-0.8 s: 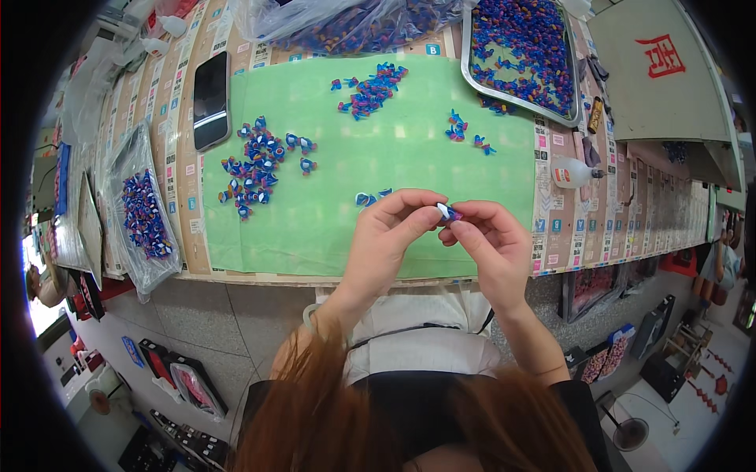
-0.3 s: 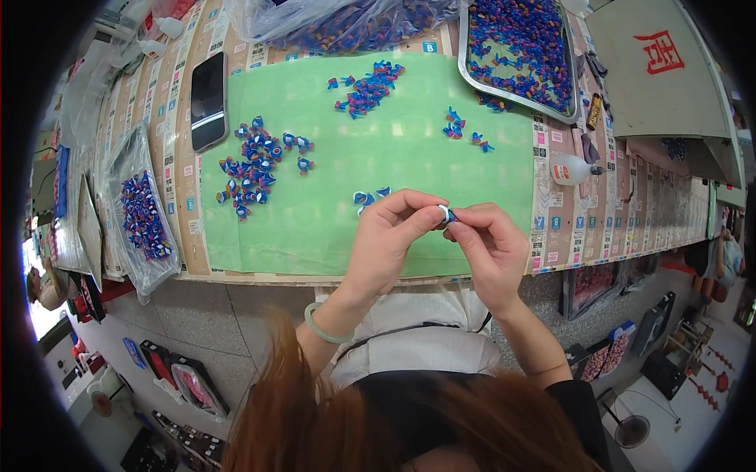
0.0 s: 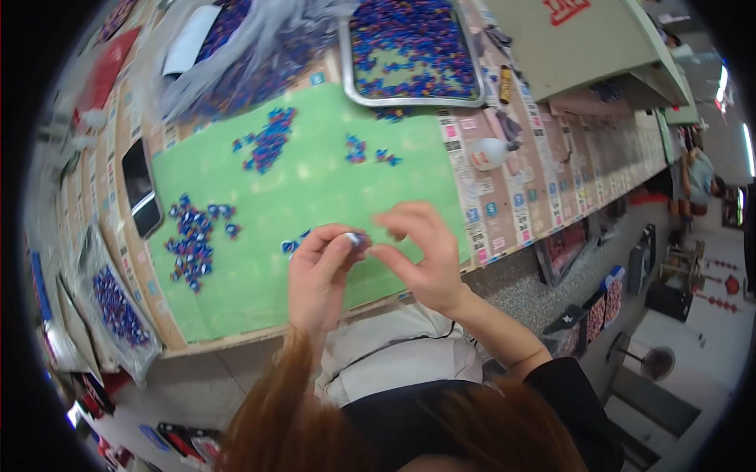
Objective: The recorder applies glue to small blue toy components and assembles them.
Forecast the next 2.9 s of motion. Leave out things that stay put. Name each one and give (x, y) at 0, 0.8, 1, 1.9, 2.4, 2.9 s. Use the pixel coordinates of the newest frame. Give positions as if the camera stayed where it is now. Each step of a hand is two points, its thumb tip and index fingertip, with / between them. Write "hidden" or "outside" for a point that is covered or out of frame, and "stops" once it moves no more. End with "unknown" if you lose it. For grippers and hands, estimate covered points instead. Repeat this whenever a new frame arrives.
small blue and white toy component: (357, 242) (333, 227) (332, 228) (309, 225) (297, 224) (280, 231)
white plastic glue bottle: (489, 153) (443, 202) (416, 209) (408, 229) (491, 146) (476, 154)
left hand: (341, 239)/(346, 231) (316, 233)/(322, 217) (315, 233)/(322, 217) unknown
right hand: (391, 242)/(396, 214) (469, 189)/(446, 180) (431, 204)/(424, 184) (409, 238)/(429, 212) (486, 152)/(507, 140) (310, 142)/(306, 132)

